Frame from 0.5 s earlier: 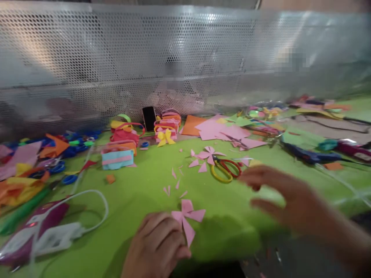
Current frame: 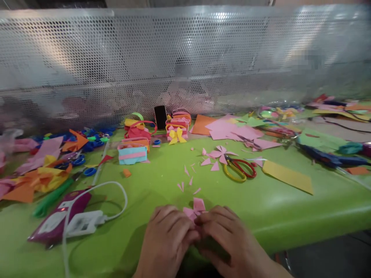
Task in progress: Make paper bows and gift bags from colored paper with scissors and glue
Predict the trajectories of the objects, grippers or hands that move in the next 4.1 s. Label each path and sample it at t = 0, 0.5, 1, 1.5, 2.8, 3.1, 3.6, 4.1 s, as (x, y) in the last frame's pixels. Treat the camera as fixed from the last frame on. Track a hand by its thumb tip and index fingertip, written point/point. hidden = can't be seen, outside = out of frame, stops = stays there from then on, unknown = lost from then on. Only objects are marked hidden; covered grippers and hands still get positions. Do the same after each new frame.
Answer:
pink paper bow: (196, 212) (194, 212) (203, 223) (214, 224) (203, 221) (203, 221) (204, 224) (200, 230)
left hand: (201, 229)/(195, 234) (195, 223)/(189, 227) (183, 216)/(187, 220) (210, 229)/(201, 212) (196, 227)/(202, 220) (202, 234)/(205, 219) (197, 231)/(206, 225) (194, 230)/(202, 219)
right hand: (201, 240)/(200, 239) (199, 231)/(191, 212) (217, 241)/(216, 239) (223, 244)/(217, 247) (211, 230)/(210, 212) (209, 230)/(208, 213) (210, 229)/(207, 218) (213, 227)/(217, 196)

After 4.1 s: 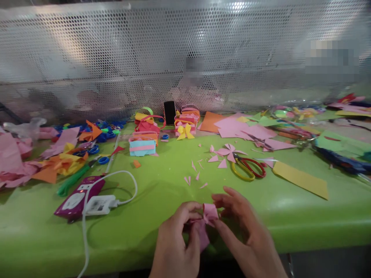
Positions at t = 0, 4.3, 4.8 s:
pink paper bow: (206, 220) (242, 187) (242, 187)
pink paper square: hidden (231, 122) (239, 126)
right hand: (218, 219)/(224, 190) (257, 109)/(260, 106) (258, 123)/(260, 121)

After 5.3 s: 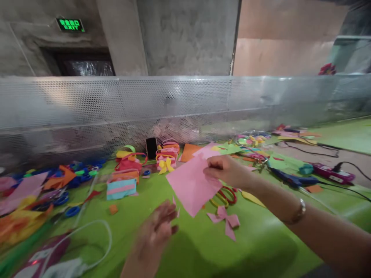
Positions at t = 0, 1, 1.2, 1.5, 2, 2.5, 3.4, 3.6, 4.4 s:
yellow and red scissors: (225, 196) (225, 196) (225, 196) (225, 196) (225, 196) (219, 196) (210, 150) (183, 192) (179, 209)
pink paper square: (194, 181) (165, 168) (169, 177) (163, 172) (164, 173) (162, 172) (154, 167) (151, 165) (171, 168)
left hand: (167, 216)/(173, 208) (159, 187)/(164, 177) (165, 195)/(169, 185) (161, 193)/(160, 186) (165, 192)/(165, 187) (164, 187)/(163, 188) (158, 183)/(154, 184) (154, 182)/(152, 183) (165, 187)/(157, 175)
right hand: (203, 171)/(213, 177) (197, 176)/(192, 161) (175, 183)/(171, 179) (208, 156)/(205, 155) (225, 165)/(226, 161) (219, 196)/(205, 181) (198, 155)/(195, 149) (174, 192)/(175, 192) (166, 210)/(174, 214)

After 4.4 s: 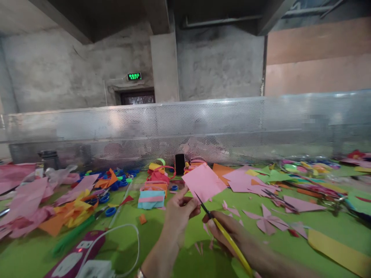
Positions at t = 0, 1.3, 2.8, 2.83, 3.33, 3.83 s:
left hand: (200, 200)/(190, 186) (201, 200)/(192, 186) (200, 200)/(199, 194) (199, 199)/(198, 194) (199, 202)/(198, 193) (198, 204)/(197, 199)

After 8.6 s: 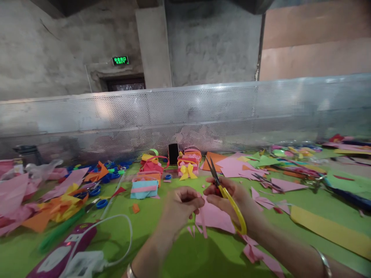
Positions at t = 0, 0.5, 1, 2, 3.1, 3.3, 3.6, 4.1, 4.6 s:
yellow and red scissors: (224, 193) (237, 185) (226, 206) (213, 214) (221, 196) stops
thin pink paper strip: (203, 216) (209, 194) (203, 192) (173, 188) (205, 178) (205, 174) (206, 177) (204, 181) (204, 180)
left hand: (206, 201)/(201, 202) (202, 195)/(199, 189) (211, 198)/(206, 197) (187, 189)/(182, 184) (199, 198)/(201, 185) (204, 201)/(207, 187) (200, 202)/(202, 183) (207, 199)/(202, 192) (205, 200)/(200, 191)
right hand: (205, 197)/(207, 184) (216, 186)/(217, 172) (210, 198)/(204, 194) (202, 217)/(208, 218) (205, 196)/(207, 185) (206, 196)/(209, 185) (208, 198)/(207, 188) (206, 201)/(205, 187) (206, 201)/(206, 190)

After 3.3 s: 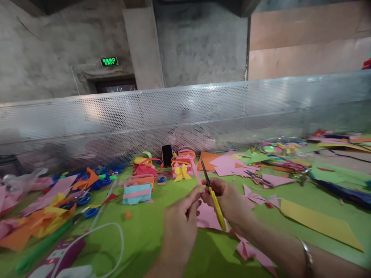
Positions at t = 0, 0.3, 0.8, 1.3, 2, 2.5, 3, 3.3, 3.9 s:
yellow and red scissors: (214, 197) (215, 196) (215, 198) (215, 197) (214, 197) (213, 202) (207, 213) stops
thin pink paper strip: (197, 175) (198, 178) (196, 183) (197, 181) (196, 179) (195, 184) (168, 182) stops
left hand: (197, 203)/(200, 188) (194, 204)/(195, 185) (199, 201)/(195, 194) (198, 202)/(193, 193) (196, 204)/(191, 196) (201, 201)/(201, 202) (183, 191)/(180, 190) stops
right hand: (199, 198)/(201, 186) (201, 200)/(200, 190) (198, 203)/(198, 189) (198, 203)/(198, 191) (198, 201)/(199, 190) (197, 210)/(195, 196) (195, 215)/(203, 215) (196, 215)/(200, 215) (196, 213)/(200, 212)

